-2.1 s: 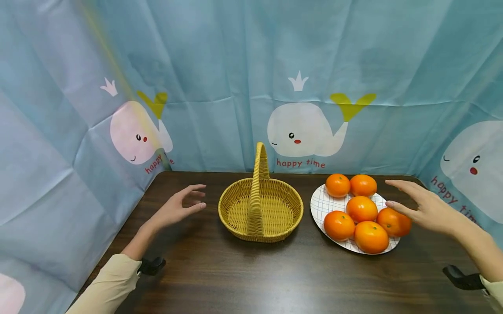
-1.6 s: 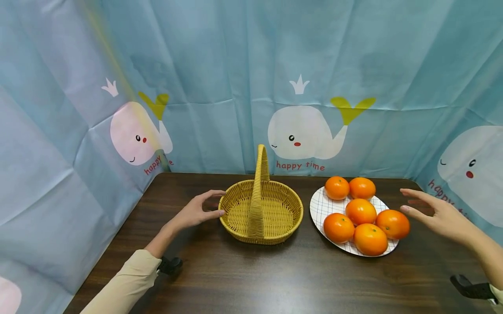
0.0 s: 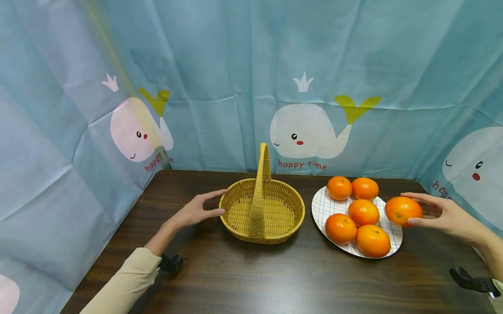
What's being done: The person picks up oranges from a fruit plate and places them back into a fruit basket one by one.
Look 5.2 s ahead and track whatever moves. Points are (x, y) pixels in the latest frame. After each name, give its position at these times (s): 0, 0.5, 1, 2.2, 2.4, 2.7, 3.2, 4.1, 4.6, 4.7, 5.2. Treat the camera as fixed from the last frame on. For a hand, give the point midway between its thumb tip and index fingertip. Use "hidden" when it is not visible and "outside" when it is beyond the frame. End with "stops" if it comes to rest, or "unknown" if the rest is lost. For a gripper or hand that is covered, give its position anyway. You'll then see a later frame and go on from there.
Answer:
orange: (403, 211) (387, 196) (362, 191) (305, 196) (298, 198) (291, 204) (289, 208) (258, 205) stops
right hand: (403, 209) (389, 194) (364, 190) (302, 196) (294, 199) (287, 205) (284, 210) (314, 206) (339, 203) (343, 204) (365, 206)

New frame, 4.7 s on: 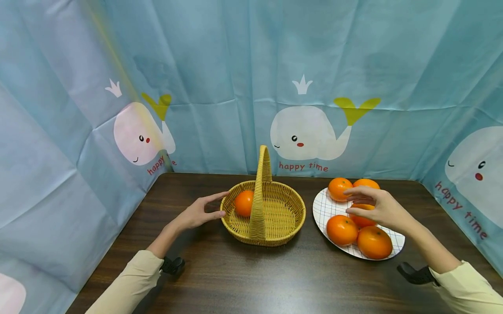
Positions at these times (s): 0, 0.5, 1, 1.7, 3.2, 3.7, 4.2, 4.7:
orange: (375, 242) (375, 242) (375, 242) (375, 242) (371, 241) (382, 229) (374, 218) (358, 211)
right hand: (343, 205) (366, 207) (379, 215) (378, 238) (370, 242) (383, 230) (377, 221) (360, 213)

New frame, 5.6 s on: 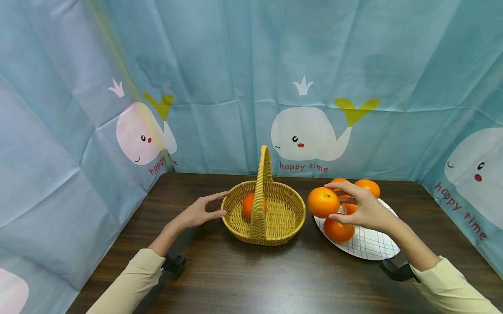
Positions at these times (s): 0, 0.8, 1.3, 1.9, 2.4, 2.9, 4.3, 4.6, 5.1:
orange: (323, 202) (298, 207) (288, 212) (283, 218) stops
right hand: (324, 204) (297, 208) (286, 212) (292, 213) (312, 210) (331, 206) (335, 232) stops

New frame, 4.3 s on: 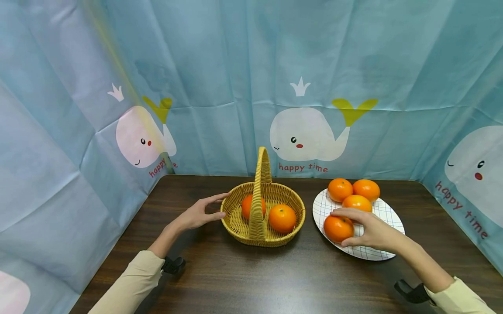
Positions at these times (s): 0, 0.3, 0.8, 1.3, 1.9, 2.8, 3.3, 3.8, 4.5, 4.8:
orange: (338, 228) (338, 228) (337, 227) (337, 219) (330, 213) (317, 205) (305, 201) (294, 198) (290, 196) (265, 202)
right hand: (334, 232) (334, 231) (335, 230) (334, 223) (329, 216) (315, 208) (304, 203) (292, 198) (287, 196) (291, 196)

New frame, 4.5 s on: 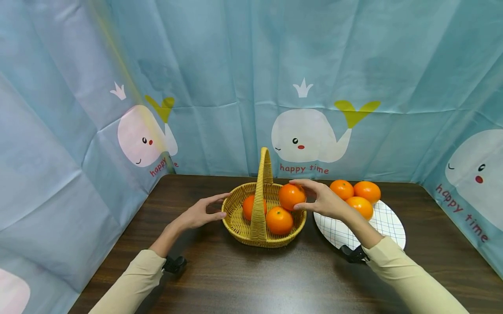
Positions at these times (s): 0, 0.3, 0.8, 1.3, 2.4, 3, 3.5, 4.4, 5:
orange: (292, 197) (267, 203) stops
right hand: (288, 197) (293, 197) (311, 203) (331, 203) (365, 207) (362, 211) (356, 210) (356, 211) (361, 201)

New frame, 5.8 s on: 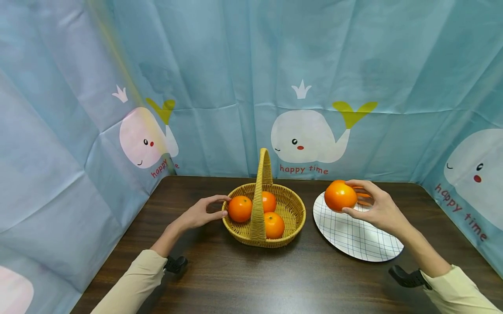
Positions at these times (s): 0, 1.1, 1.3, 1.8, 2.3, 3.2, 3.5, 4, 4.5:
orange: (340, 196) (316, 198) (312, 198) (300, 200) (292, 206) (283, 205) stops
right hand: (342, 199) (317, 199) (312, 198) (300, 200) (291, 206) (318, 209) (330, 211) (348, 211) (359, 208)

